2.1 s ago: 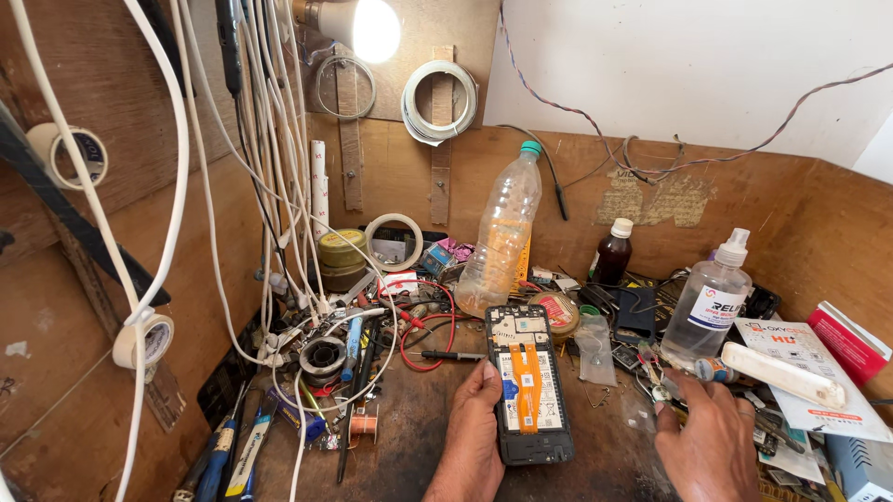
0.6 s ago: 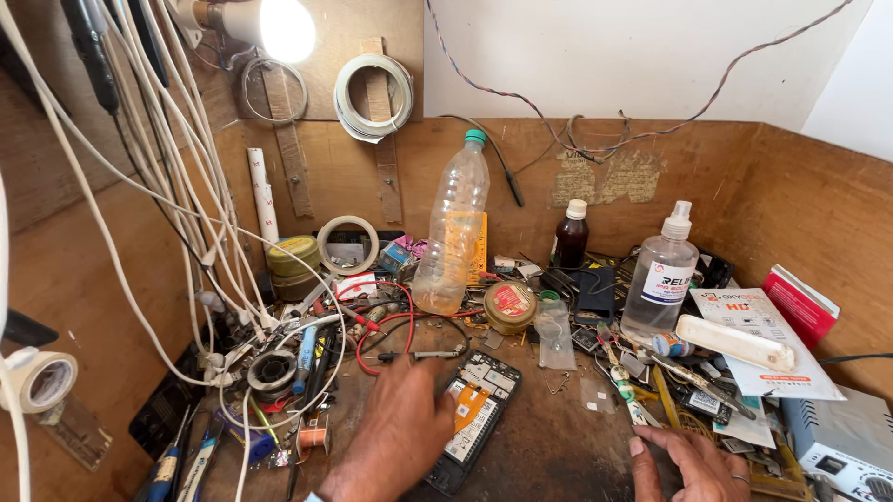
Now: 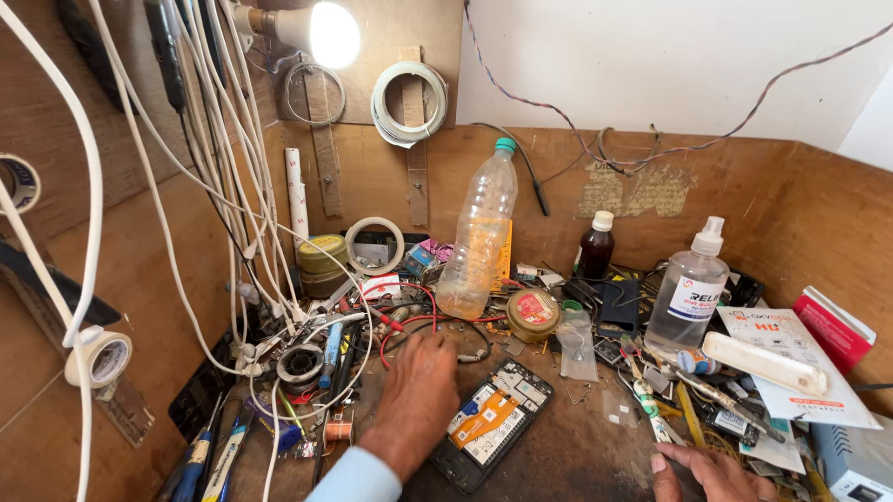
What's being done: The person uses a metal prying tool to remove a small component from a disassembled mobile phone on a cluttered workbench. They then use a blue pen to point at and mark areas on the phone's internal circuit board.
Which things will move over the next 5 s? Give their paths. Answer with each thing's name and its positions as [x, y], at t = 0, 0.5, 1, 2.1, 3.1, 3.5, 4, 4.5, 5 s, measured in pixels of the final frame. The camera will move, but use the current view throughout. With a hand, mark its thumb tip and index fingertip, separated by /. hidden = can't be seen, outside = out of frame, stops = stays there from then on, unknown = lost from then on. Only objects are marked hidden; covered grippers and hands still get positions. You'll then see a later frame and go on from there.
disassembled black mobile phone: [491, 423] [491, 423] [500, 406] stops
green and white cleaning brush: [647, 403] [647, 403] [648, 380] [547, 398] [573, 370] [574, 386] [602, 382] [621, 401] [708, 401]
left hand: [444, 374]/[453, 355] [443, 358]/[451, 340] [511, 435]/[474, 367] [518, 438]/[482, 368] [517, 438]/[481, 378] [519, 434]/[483, 376] [518, 434]/[484, 376] [517, 433]/[480, 375] [517, 438]/[483, 366]
right hand: [656, 461]/[669, 446] [653, 460]/[666, 446] [650, 404]/[661, 383] [564, 401]/[552, 371] [561, 380]/[558, 369] [573, 385]/[565, 368] [589, 393]/[584, 375] [599, 418]/[594, 396] [702, 405]/[715, 390]

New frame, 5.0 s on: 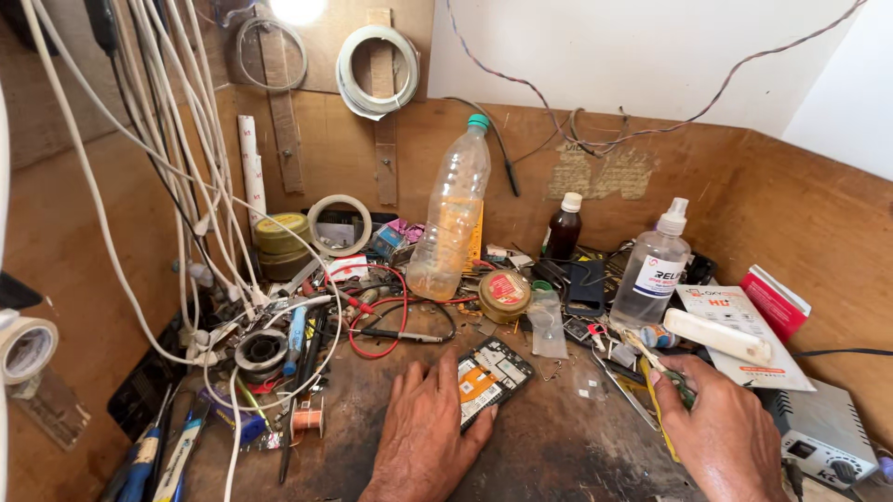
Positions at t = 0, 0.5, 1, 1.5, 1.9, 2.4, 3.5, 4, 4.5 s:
disassembled black mobile phone: [477, 383] [477, 386] [477, 384] [477, 383] [477, 385] [477, 386] [449, 393] [449, 393] [477, 385]
green and white cleaning brush: [664, 371] [679, 382] [694, 394] stops
curved metal tweezers: [628, 396] [628, 396] [600, 364] [599, 326] [614, 330] [631, 336] [720, 366] [706, 378] [567, 369]
flat metal prying tool: hidden hidden hidden hidden hidden [648, 353] [635, 364] [681, 414] hidden
small flat black strip: hidden hidden hidden [604, 351] [620, 340] [623, 315] [584, 338] hidden hidden
left hand: [488, 415]/[452, 346] [486, 418]/[451, 346] [488, 417]/[451, 346] [488, 418]/[453, 351] [489, 416]/[454, 352] [489, 417]/[450, 356] [593, 351]/[599, 355] [569, 336]/[565, 311] [492, 418]/[461, 336]
right hand: [659, 376]/[669, 362] [621, 379]/[632, 368] [608, 379]/[624, 381] [611, 343]/[611, 323] [622, 320]/[633, 323] [645, 306]/[645, 303] [692, 338]/[676, 335] [681, 368]/[650, 372] [552, 379]/[555, 389]

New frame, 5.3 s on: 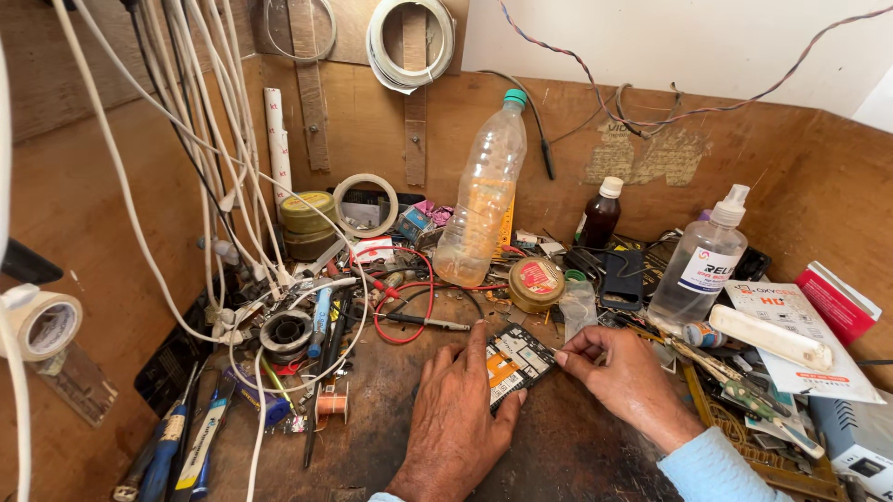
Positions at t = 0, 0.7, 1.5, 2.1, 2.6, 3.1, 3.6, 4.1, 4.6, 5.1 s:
left hand: [517, 399]/[476, 321] [516, 393]/[477, 322] [516, 392]/[477, 322] [515, 392]/[477, 324] [515, 391]/[486, 324] [516, 393]/[485, 327] [515, 391]/[480, 329] [535, 383]/[483, 302] [531, 372]/[495, 306] [532, 376]/[495, 308]

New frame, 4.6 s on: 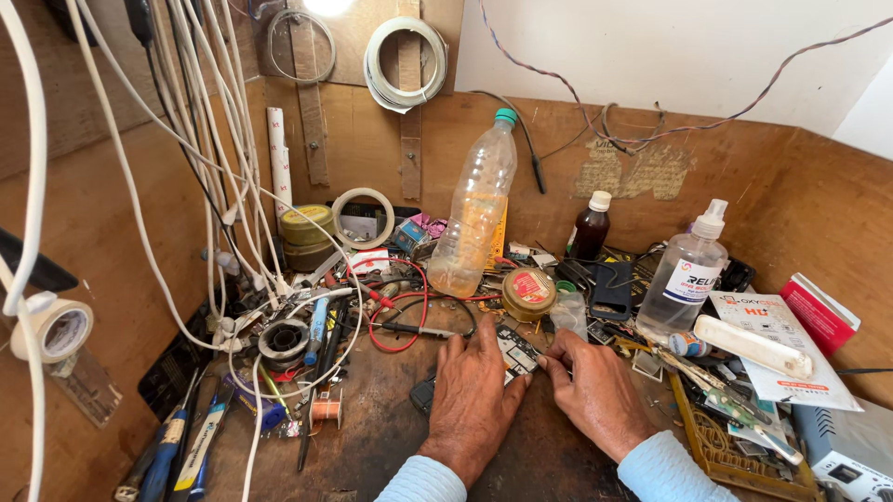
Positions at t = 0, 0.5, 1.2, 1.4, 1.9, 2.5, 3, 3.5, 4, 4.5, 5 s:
disassembled black mobile phone: [500, 364] [499, 365] [494, 365] [493, 364] [494, 364] [494, 364] [494, 365] [500, 363] [478, 380] stops
curved metal tweezers: [548, 360] [549, 360] [555, 339] [553, 340] [555, 338] [557, 338] [560, 339] [592, 337] [591, 390] [611, 376] [627, 399]
tiny phone component: hidden hidden hidden hidden hidden hidden [543, 331] [578, 315] [563, 378] [540, 395] [549, 399]
left hand: [523, 380]/[488, 316] [524, 384]/[488, 318] [523, 385]/[490, 325] [523, 386]/[491, 329] [525, 386]/[491, 333] [525, 387]/[494, 338] [524, 387]/[495, 342] [526, 380]/[492, 332] [504, 343]/[557, 346] [493, 367]/[546, 360] [490, 366]/[553, 361]
right hand: [544, 360]/[557, 361] [550, 360]/[559, 360] [534, 350]/[547, 342] [534, 348]/[546, 341] [542, 341]/[550, 343] [543, 341]/[554, 343] [548, 340]/[558, 342] [564, 335]/[565, 346] [574, 381]/[579, 362] [603, 380]/[608, 364] [594, 380]/[598, 367]

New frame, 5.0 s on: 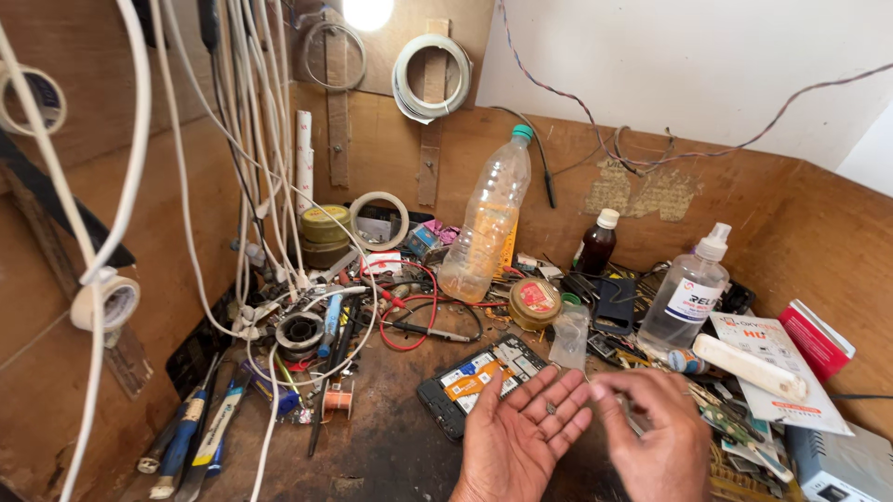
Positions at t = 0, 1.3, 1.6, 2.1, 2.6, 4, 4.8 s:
disassembled black mobile phone: [477, 383] [477, 383] [477, 383] [477, 383] [477, 383] [500, 360] [482, 345]
curved metal tweezers: [627, 413] [596, 391] [596, 391] [596, 391] [604, 403] [601, 406] [596, 404]
tiny phone component: [550, 409] [588, 347] hidden hidden hidden hidden hidden
left hand: [494, 372]/[556, 372] [477, 377]/[468, 341] [465, 379]/[458, 346] [491, 406]/[451, 342] [496, 420]/[445, 348] [485, 359]/[481, 343] [466, 343]/[472, 322]
right hand: [595, 392]/[600, 379] [592, 347]/[595, 346] [574, 348]/[578, 348] [592, 364]/[598, 362] [604, 414]/[619, 401] [593, 410]/[610, 404] [599, 413]/[616, 411]

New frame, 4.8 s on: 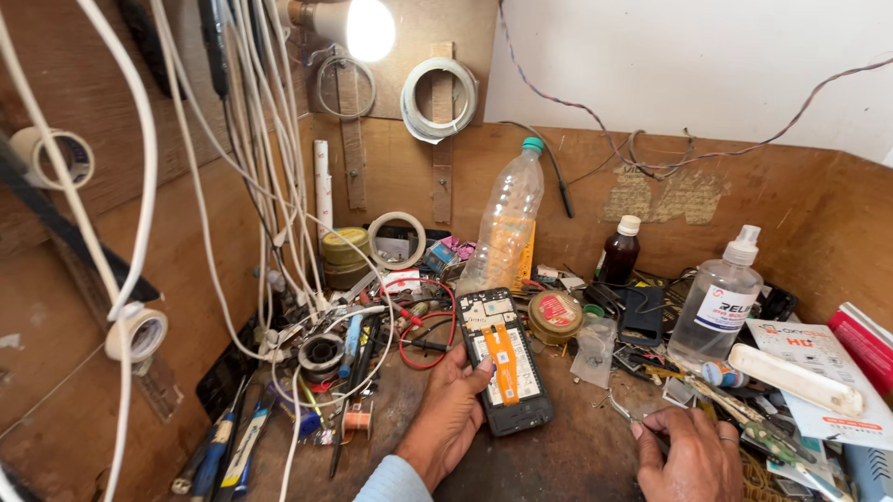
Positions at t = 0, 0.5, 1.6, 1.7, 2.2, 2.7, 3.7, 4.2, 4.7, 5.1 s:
disassembled black mobile phone: [504, 361] [505, 361] [489, 355] [497, 360] [555, 408] [541, 424] [470, 395] stops
curved metal tweezers: [632, 420] [632, 414] [615, 407] hidden hidden hidden hidden hidden hidden hidden
left hand: [490, 359]/[496, 337] [495, 358]/[500, 339] [483, 355]/[491, 350] [494, 365]/[498, 359] [514, 425]/[510, 432] [537, 478]/[534, 384] [258, 450]/[263, 410] [240, 494]/[248, 480] [234, 458]/[236, 460] [239, 426]/[223, 396]
right hand: [636, 429]/[654, 427] [639, 425]/[653, 423] [613, 406]/[622, 406] [596, 402]/[595, 413] [613, 410]/[596, 414] [590, 389]/[576, 393] [567, 405]/[563, 399] [563, 417]/[555, 412] [562, 420]/[555, 419] [562, 422]/[555, 422]

